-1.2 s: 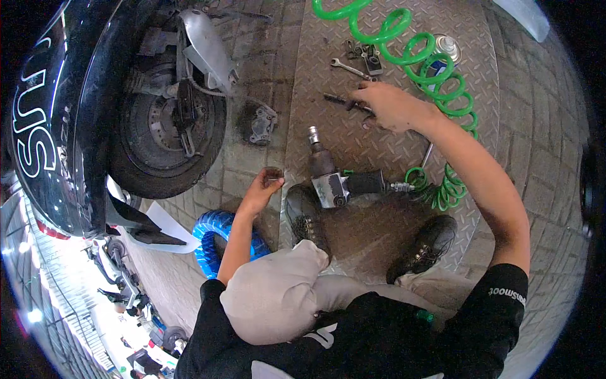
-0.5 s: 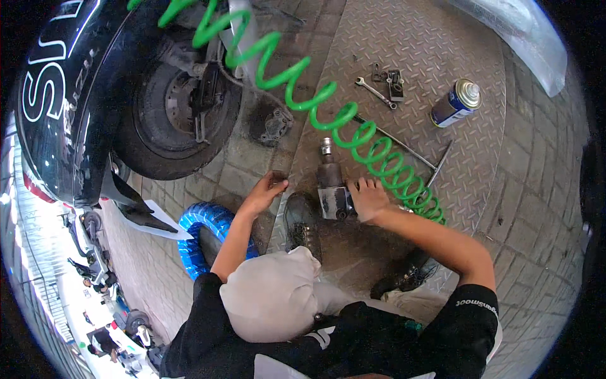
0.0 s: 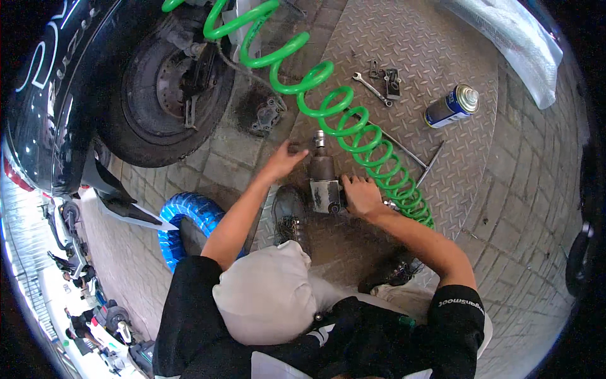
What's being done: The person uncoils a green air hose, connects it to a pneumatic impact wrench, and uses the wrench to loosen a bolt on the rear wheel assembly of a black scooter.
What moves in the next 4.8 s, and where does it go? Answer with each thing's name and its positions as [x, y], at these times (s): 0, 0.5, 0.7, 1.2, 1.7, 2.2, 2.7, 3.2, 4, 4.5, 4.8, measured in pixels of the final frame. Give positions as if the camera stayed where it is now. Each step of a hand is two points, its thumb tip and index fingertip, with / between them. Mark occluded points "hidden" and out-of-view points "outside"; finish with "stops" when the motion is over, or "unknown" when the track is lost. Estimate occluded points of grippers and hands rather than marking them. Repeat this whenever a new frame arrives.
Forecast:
grey pneumatic impact wrench: [325, 189] [324, 192] [338, 167] [330, 170] [327, 186] [323, 194] [322, 193] [323, 211] [333, 195] [339, 194] [343, 190]
green coiled air hose: [341, 116] [385, 92] [333, 96] [362, 84] [368, 86] [349, 89] [338, 96] [334, 104] [350, 102] [360, 114] [361, 109]
silver socket: [320, 138] [304, 135] hidden hidden hidden hidden hidden [261, 139] [293, 160] [299, 169] [303, 174]
dark impact socket: [294, 148] [312, 130] hidden hidden hidden hidden hidden [277, 153] [284, 150] [301, 155] [301, 155]
left hand: [309, 152]/[297, 144] [316, 134]/[322, 134] [294, 109]/[298, 122] [286, 106]/[290, 118] [289, 122]/[295, 130] [290, 126]/[296, 137] [290, 128]/[297, 139] [266, 128]/[271, 137] [290, 151]/[283, 145] [305, 161]/[302, 147] [307, 157]/[307, 150]
right hand: [354, 195]/[349, 178] [347, 217]/[343, 181] [335, 208]/[331, 182] [337, 204]/[334, 184] [343, 210]/[337, 187] [343, 215]/[336, 188] [344, 219]/[339, 191] [347, 233]/[338, 200] [349, 223]/[345, 193] [355, 218]/[352, 197] [355, 219]/[350, 195]

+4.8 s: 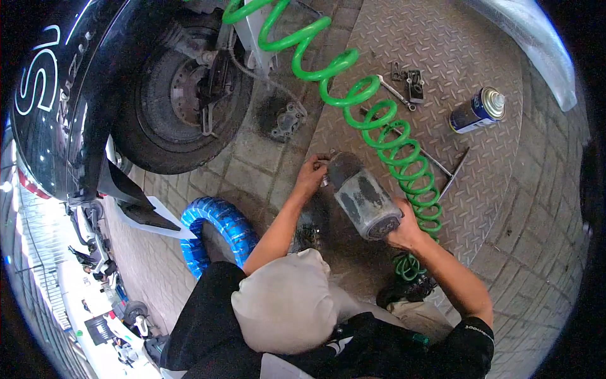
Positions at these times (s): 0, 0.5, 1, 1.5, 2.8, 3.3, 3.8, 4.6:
grey pneumatic impact wrench: [364, 199] [352, 201] outside outside outside hidden hidden [102, 350]
green coiled air hose: [379, 116] [358, 108] outside outside outside hidden hidden [40, 290]
T-handle socket wrench: [425, 153] [425, 153] [425, 153] [425, 153] [475, 242] outside outside [166, 343]
silver socket: [324, 182] [272, 218] [183, 278] hidden hidden hidden hidden hidden
dark impact socket: [321, 163] [282, 172] [107, 221] [174, 374] hidden hidden hidden [104, 356]
left hand: [327, 165]/[327, 157] [308, 155]/[307, 145] [159, 239]/[195, 229] outside outside/[203, 378] unknown
right hand: [375, 230]/[371, 205] [359, 235]/[359, 205] outside/[263, 367] outside [480, 277]/[485, 268] outside outside [183, 360]/[193, 359]

